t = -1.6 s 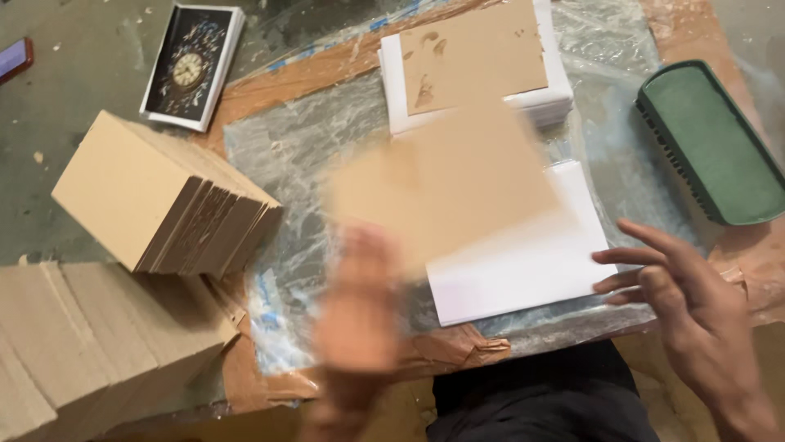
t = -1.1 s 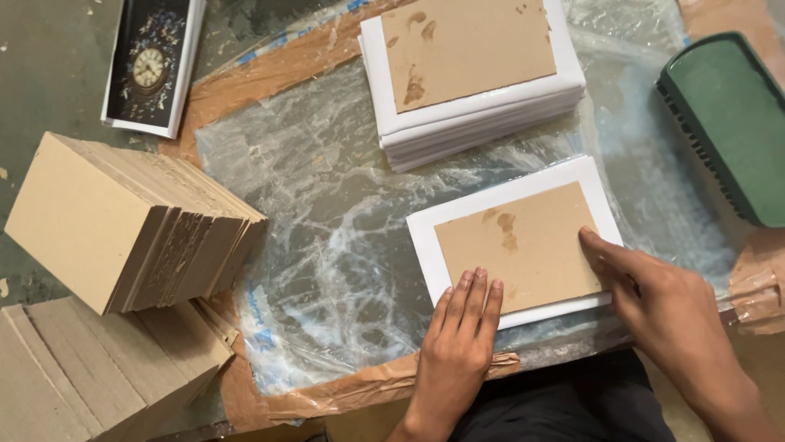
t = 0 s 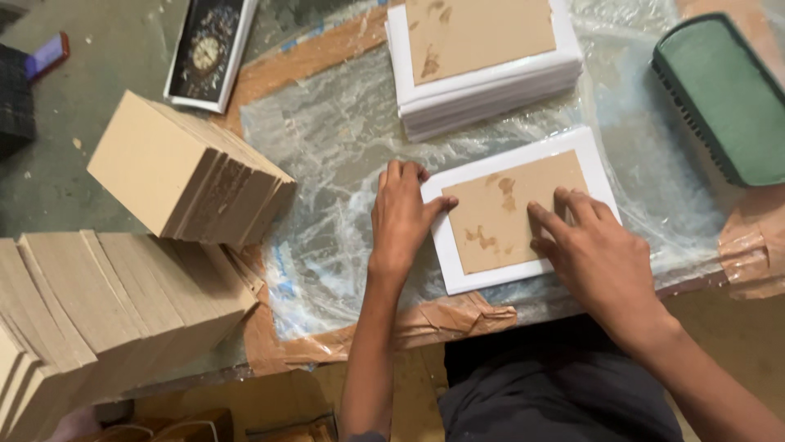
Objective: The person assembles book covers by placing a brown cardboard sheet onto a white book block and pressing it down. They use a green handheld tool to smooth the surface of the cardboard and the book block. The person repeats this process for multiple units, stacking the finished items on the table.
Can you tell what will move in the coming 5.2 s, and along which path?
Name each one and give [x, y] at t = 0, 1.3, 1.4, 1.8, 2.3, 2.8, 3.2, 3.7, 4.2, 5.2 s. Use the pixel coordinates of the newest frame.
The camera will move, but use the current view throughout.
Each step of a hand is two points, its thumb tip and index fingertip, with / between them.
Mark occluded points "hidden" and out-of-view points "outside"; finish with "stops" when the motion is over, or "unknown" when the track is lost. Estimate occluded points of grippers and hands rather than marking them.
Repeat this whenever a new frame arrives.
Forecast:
brown cardboard sheet: [515, 211] [509, 212] [508, 213] [507, 210] [508, 204] [513, 207] [519, 204] [521, 202] [532, 175] [479, 16]
white paper sheet: [518, 211] [519, 213] [520, 212] [515, 210] [514, 204] [516, 205] [521, 203] [522, 203] [529, 183] [481, 19]
left hand: [453, 202]/[423, 177] [449, 202]/[421, 187] [449, 202]/[422, 187] [433, 196]/[423, 205] [473, 221]/[442, 181] [492, 254]/[433, 183] [476, 251]/[438, 188] [476, 245]/[439, 179] [467, 235]/[433, 160] [407, 85]/[367, 56]
right hand: [539, 246]/[534, 208] [537, 242]/[536, 206] [536, 243]/[536, 206] [537, 241]/[537, 204] [538, 234]/[541, 196] [551, 239]/[516, 197] [558, 307]/[530, 287] [522, 314]/[501, 284] [654, 175]/[592, 163] [588, 9]/outside

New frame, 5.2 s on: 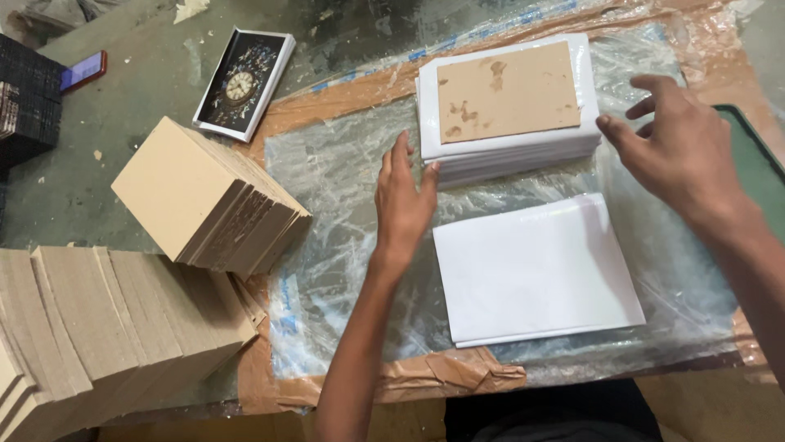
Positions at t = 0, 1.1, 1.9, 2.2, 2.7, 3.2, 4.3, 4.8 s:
green brush: [758, 166] [758, 166] [758, 166] [758, 166] [758, 166] [712, 201] stops
left hand: [434, 161]/[402, 132] [487, 313]/[464, 262] [494, 336]/[471, 275] [492, 339]/[472, 276] [486, 340]/[469, 272] [486, 337]/[460, 270] stops
right hand: [601, 125]/[637, 85] [574, 305]/[574, 265] [621, 311]/[632, 278] [612, 317]/[630, 281] [649, 291]/[680, 260] [683, 236]/[721, 188] [678, 233]/[719, 187] [677, 231]/[719, 185]

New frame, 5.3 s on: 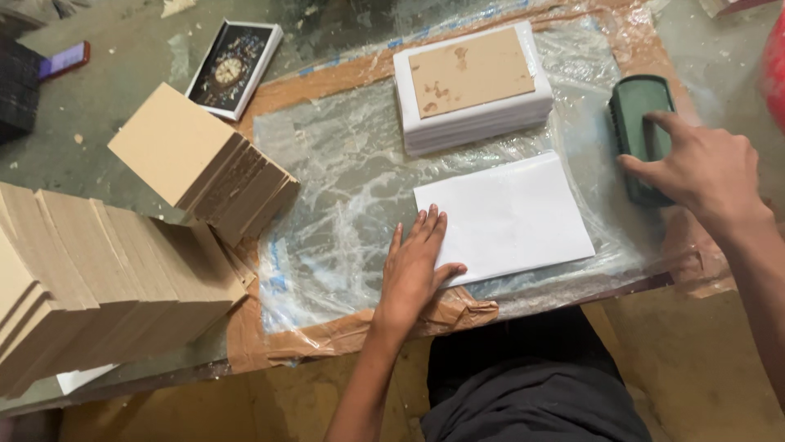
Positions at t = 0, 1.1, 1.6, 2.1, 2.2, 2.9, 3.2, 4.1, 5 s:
green brush: [648, 138] [470, 216] [559, 178] [660, 135] stops
brown cardboard sheet: [171, 144] [171, 144] [171, 144] [166, 137] [184, 134] [475, 179] [494, 220] [499, 221] [150, 155]
left hand: [467, 270]/[441, 212] [642, 263]/[614, 222] [361, 220]/[315, 191] [225, 133]/[191, 141] [219, 130]/[185, 138] [445, 235]/[442, 208] [458, 276]/[473, 243] [458, 274]/[478, 249] [265, 235]/[259, 218]
right hand: [620, 165]/[654, 117] [438, 251]/[465, 194] unknown

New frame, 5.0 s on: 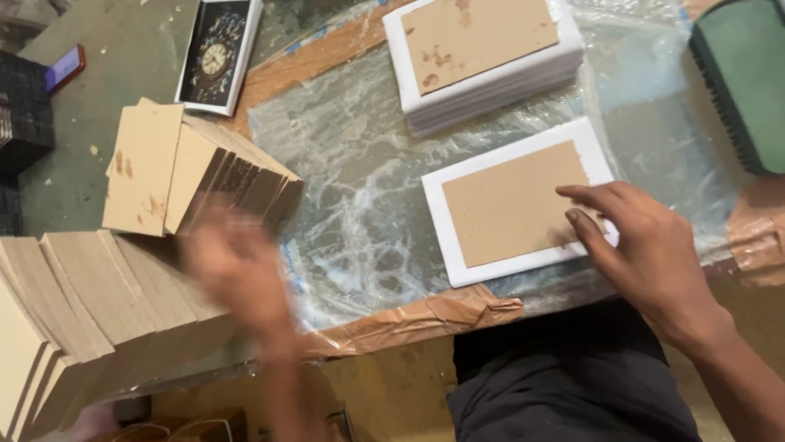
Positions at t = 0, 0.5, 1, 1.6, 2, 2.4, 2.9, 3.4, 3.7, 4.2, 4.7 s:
green brush: [748, 83] [748, 83] [748, 83] [748, 83] [748, 83] [748, 83] [751, 51] [737, 36] [631, 59] [535, 140] [557, 133]
brown cardboard sheet: [520, 204] [510, 194] [512, 196] [514, 193] [462, 9] [467, 22] [462, 15] stops
white paper sheet: [520, 203] [520, 203] [514, 193] [517, 189] [472, 11] [472, 26] [464, 21] stops
left hand: [265, 238]/[255, 221] [440, 262]/[437, 252] [443, 199]/[433, 201] [482, 236]/[436, 179] [422, 61]/[386, 9] [428, 70]/[392, 30] [453, 247]/[439, 170] [454, 256]/[437, 183] [452, 253]/[434, 181] stops
right hand: [573, 220]/[566, 192] [546, 229]/[537, 197] [517, 236]/[516, 194] [540, 232]/[535, 201] [689, 262]/[693, 226] [685, 257]/[682, 224] [720, 121]/[766, 71] [679, 88]/[754, 35] [612, 129]/[637, 67] [516, 215]/[526, 149] [527, 214]/[538, 143]

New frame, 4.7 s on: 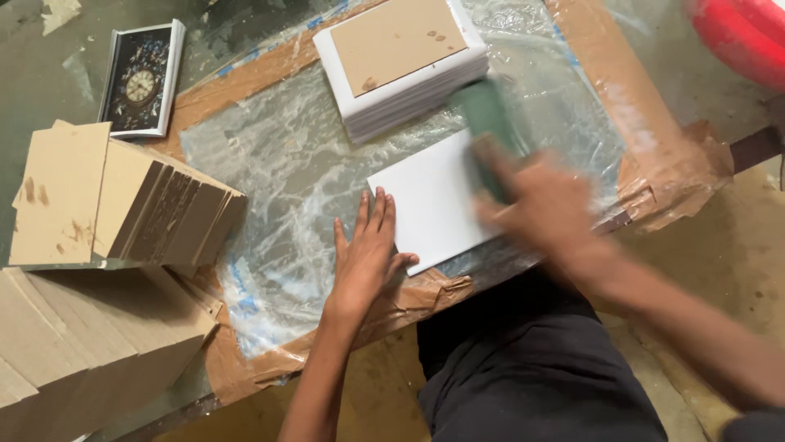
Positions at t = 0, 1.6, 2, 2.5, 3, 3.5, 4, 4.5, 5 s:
green brush: [493, 139] [612, 96] stops
brown cardboard sheet: [59, 193] [78, 183] [74, 190] [461, 192] [460, 194] [459, 191] [457, 185] [452, 180] [422, 94]
white paper sheet: [448, 199] [448, 199] [448, 199] [448, 199] [448, 199] [448, 199] [463, 191] [456, 185] [422, 103]
left hand: [417, 261]/[387, 196] [113, 240]/[111, 219] [80, 266]/[64, 224] [427, 257]/[437, 210] [443, 255]/[441, 215] [413, 208]/[391, 187] [408, 198]/[374, 187] [422, 211]/[397, 184] [383, 151]/[330, 105]
right hand: [479, 210]/[480, 147] [584, 187]/[586, 153] [564, 219]/[550, 187] [526, 204]/[521, 181] [525, 211]/[515, 191] [503, 192]/[494, 179] [472, 215]/[455, 181] [459, 209]/[447, 177] [554, 196]/[545, 161]

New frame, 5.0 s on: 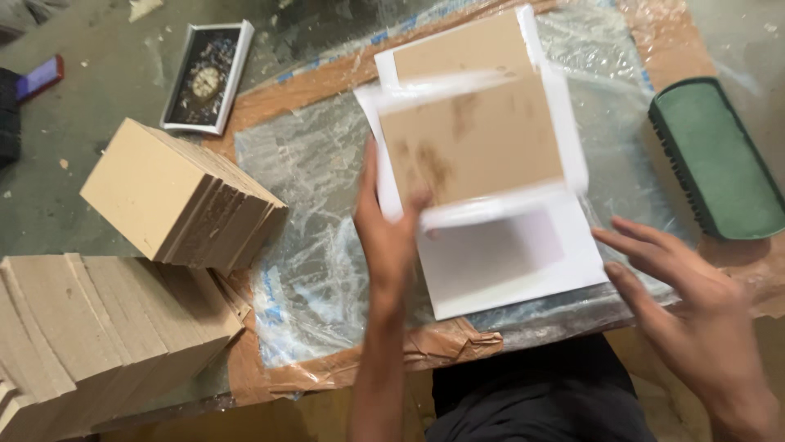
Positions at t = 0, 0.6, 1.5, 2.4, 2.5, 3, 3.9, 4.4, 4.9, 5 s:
green brush: [719, 157] [719, 157] hidden [627, 146] [606, 164] [660, 142] [640, 189] [369, 247] [658, 134] [650, 137]
brown cardboard sheet: [472, 141] [459, 69] [452, 75] stops
white paper sheet: [472, 147] [459, 70] [453, 78] stops
left hand: [423, 189]/[374, 142] [417, 98]/[389, 71] [436, 302]/[419, 229] [436, 298]/[420, 227] [433, 297]/[417, 228] [434, 301]/[417, 229] [439, 292]/[428, 235] [629, 331]/[618, 274] [189, 142]/[154, 177] [212, 142]/[173, 179]
right hand: [605, 274]/[601, 232] [638, 268]/[632, 229] [688, 173]/[702, 118] [610, 190]/[617, 134] [587, 203]/[591, 152] [650, 178]/[654, 137] [598, 217]/[617, 168] [369, 280]/[369, 220] [635, 205]/[649, 169] [617, 216]/[628, 177]

